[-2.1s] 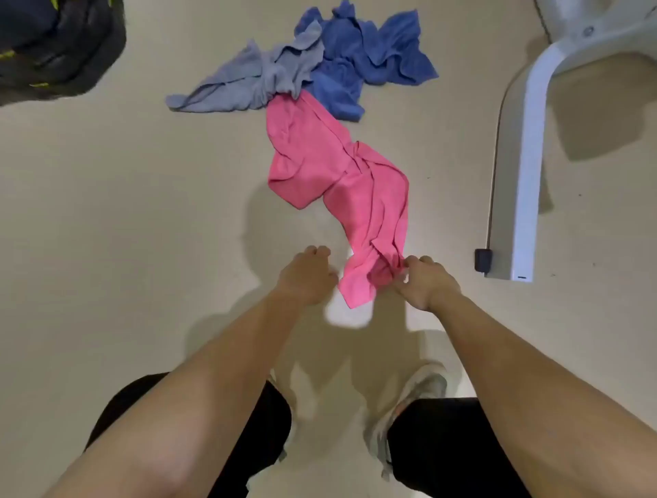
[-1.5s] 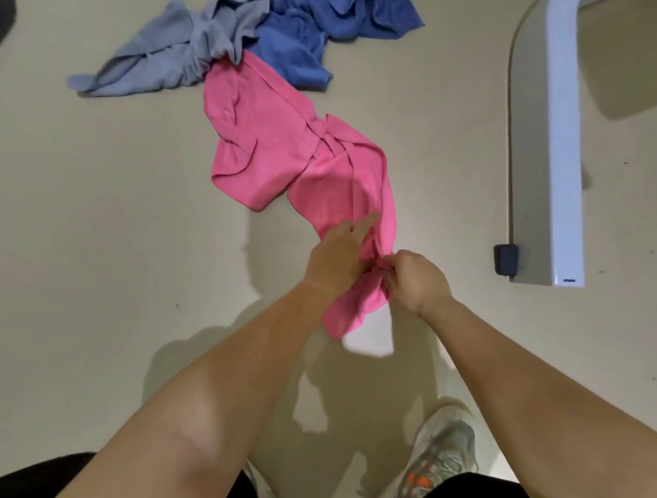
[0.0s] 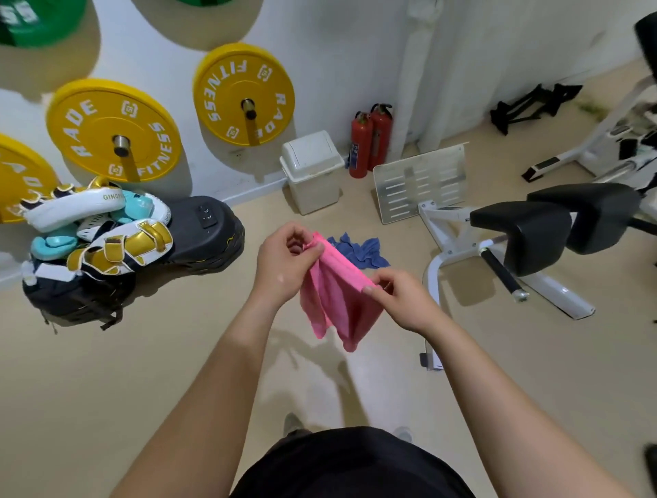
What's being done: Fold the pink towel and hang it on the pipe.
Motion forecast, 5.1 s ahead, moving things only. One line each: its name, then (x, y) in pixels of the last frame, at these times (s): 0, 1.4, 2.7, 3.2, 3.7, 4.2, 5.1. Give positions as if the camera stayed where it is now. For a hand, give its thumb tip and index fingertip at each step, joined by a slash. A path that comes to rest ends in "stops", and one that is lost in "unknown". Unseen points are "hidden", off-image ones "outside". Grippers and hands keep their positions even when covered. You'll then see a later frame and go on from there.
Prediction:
pink towel: (344, 293) (370, 311) (372, 320) (370, 327) (382, 342) (352, 331) (347, 323)
left hand: (318, 249)/(309, 247) (360, 286)/(367, 264) (360, 283)/(353, 275) (371, 288)/(374, 280) (370, 300)/(386, 297) (335, 278)/(350, 285) (327, 269)/(340, 274)
right hand: (364, 288)/(370, 297) (368, 271)/(365, 277) (391, 305)/(376, 295) (382, 293)/(374, 291) (377, 304)/(390, 304) (364, 332)/(371, 330) (372, 296)/(367, 295)

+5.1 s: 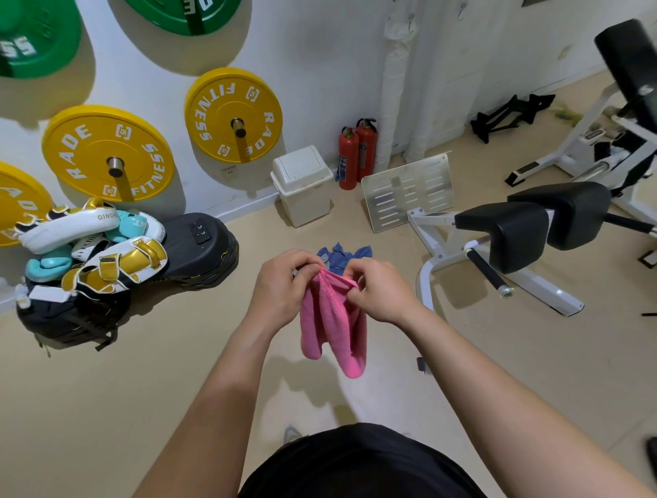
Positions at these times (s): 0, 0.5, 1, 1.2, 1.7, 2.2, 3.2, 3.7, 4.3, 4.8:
pink towel: (335, 318) (334, 295) (322, 299) (326, 300) (322, 296) (333, 296) (339, 278) (347, 291) (340, 299) (353, 307)
left hand: (312, 266)/(324, 270) (270, 262)/(280, 265) (257, 252)/(267, 254) (257, 253)/(267, 256) (251, 260)/(260, 263) (247, 256)/(257, 258) (261, 244)/(268, 249) (295, 260)/(300, 269) (341, 287)/(343, 288) (322, 285)/(330, 267)
right hand: (356, 290)/(351, 290) (405, 296)/(400, 295) (391, 305)/(395, 306) (397, 305)/(401, 301) (402, 295)/(386, 302) (384, 280)/(395, 280) (408, 243)/(409, 250) (383, 257)/(389, 265) (346, 292)/(346, 289) (359, 286)/(360, 283)

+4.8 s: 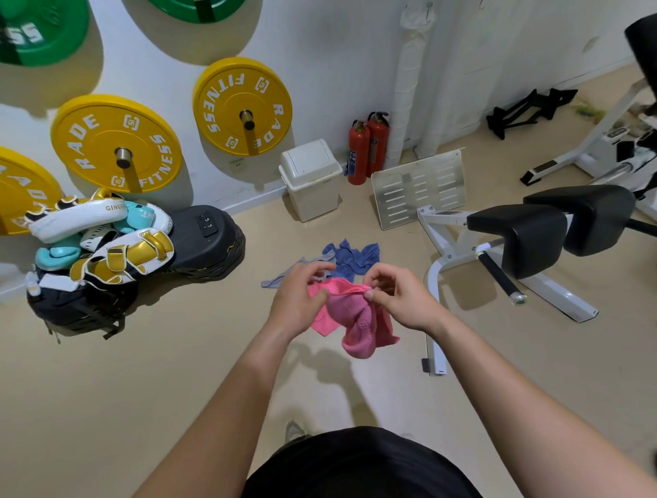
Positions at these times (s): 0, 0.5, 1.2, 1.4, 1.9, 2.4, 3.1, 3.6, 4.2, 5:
pink towel: (359, 316) (364, 308) (344, 282) (348, 265) (332, 289) (363, 272) (353, 250) (356, 293) (350, 283) (343, 299)
left hand: (327, 291)/(336, 273) (324, 310)/(339, 307) (312, 264)/(318, 246) (313, 249)/(308, 234) (348, 251)/(348, 242) (343, 280)/(341, 272) (282, 237)/(274, 240) (349, 270)/(348, 271) (358, 267)/(352, 274) (326, 289)/(338, 283)
right hand: (367, 294)/(367, 291) (380, 282)/(379, 279) (385, 256)/(388, 259) (384, 240)/(385, 238) (346, 269)/(346, 247) (334, 213)/(336, 217) (434, 210)/(430, 213) (369, 273)/(372, 274) (351, 295)/(342, 290) (378, 310)/(381, 304)

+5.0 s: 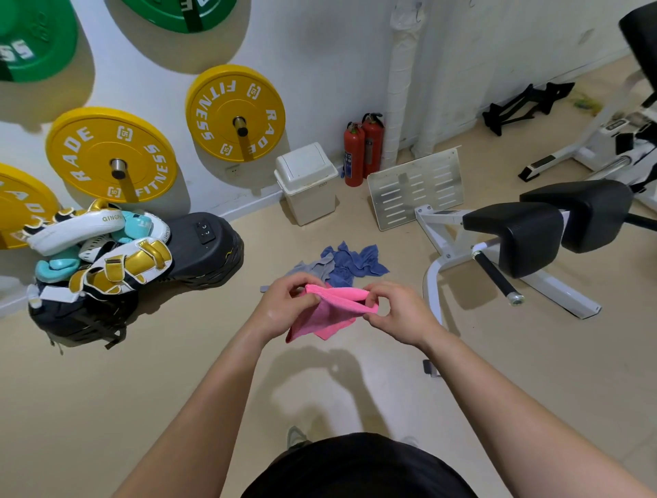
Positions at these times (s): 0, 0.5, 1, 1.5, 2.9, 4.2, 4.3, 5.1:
pink towel: (331, 308) (352, 307) (371, 295) (406, 273) (415, 6) (419, 28) (420, 24) (424, 11)
left hand: (314, 299)/(325, 292) (334, 310)/(328, 285) (346, 278)/(340, 274) (380, 252)/(371, 246) outside (410, 20)/(405, 29) (410, 20)/(406, 25) (421, 15)/(414, 7)
right hand: (367, 318)/(370, 311) (379, 279)/(371, 277) (400, 260)/(398, 263) (423, 270)/(426, 249) outside (424, 20)/(428, 23) (426, 17)/(433, 13) (431, 2)/(432, 1)

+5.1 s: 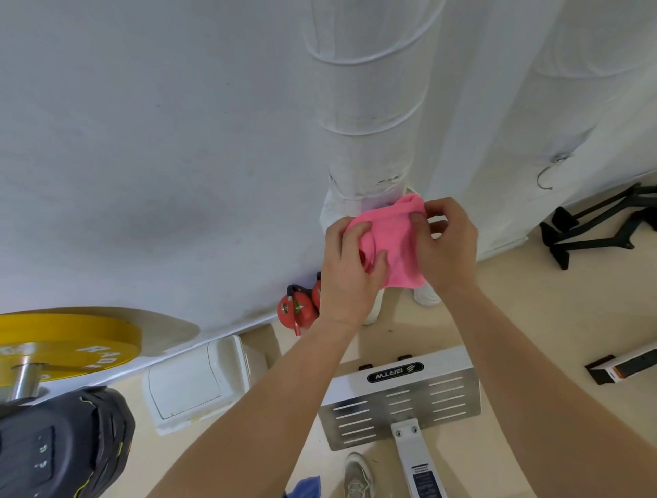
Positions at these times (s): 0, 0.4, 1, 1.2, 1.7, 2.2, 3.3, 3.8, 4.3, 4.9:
pink towel: (392, 241) (389, 262) (388, 260) (388, 263) (388, 261) (387, 262) (385, 254) (387, 259) (387, 255) (379, 263)
left hand: (380, 253)/(365, 227) (385, 258)/(365, 241) (388, 270)/(371, 239) (383, 270)/(375, 241) (382, 260)/(376, 241) (379, 247)/(378, 240) (376, 264)/(371, 241) (381, 273)/(374, 242) (378, 268)/(366, 244) (317, 326)/(300, 276)
right hand: (419, 213)/(420, 213) (402, 238)/(402, 241) (396, 266)/(393, 227) (399, 261)/(394, 237) (396, 256)/(394, 236) (405, 248)/(391, 235) (388, 263)/(390, 228) (390, 271)/(394, 230) (391, 270)/(406, 221) (383, 328)/(399, 283)

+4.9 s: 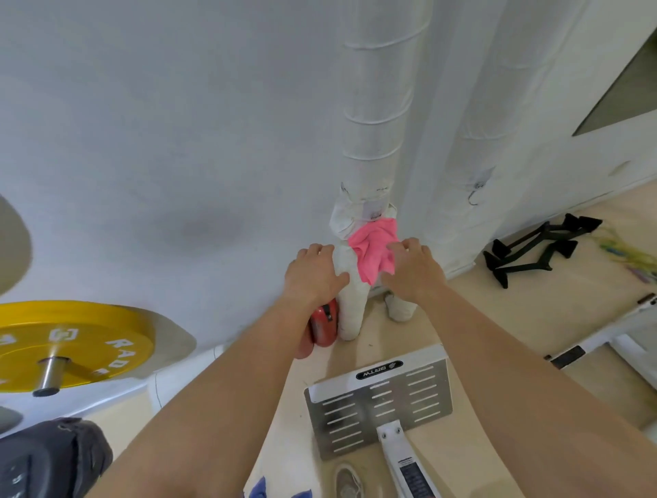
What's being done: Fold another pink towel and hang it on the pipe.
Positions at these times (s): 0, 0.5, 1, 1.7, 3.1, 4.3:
left hand: (344, 273)/(329, 246) (215, 494)/(215, 428) outside outside outside unknown
right hand: (384, 273)/(392, 249) (277, 489)/(302, 418) outside outside outside unknown

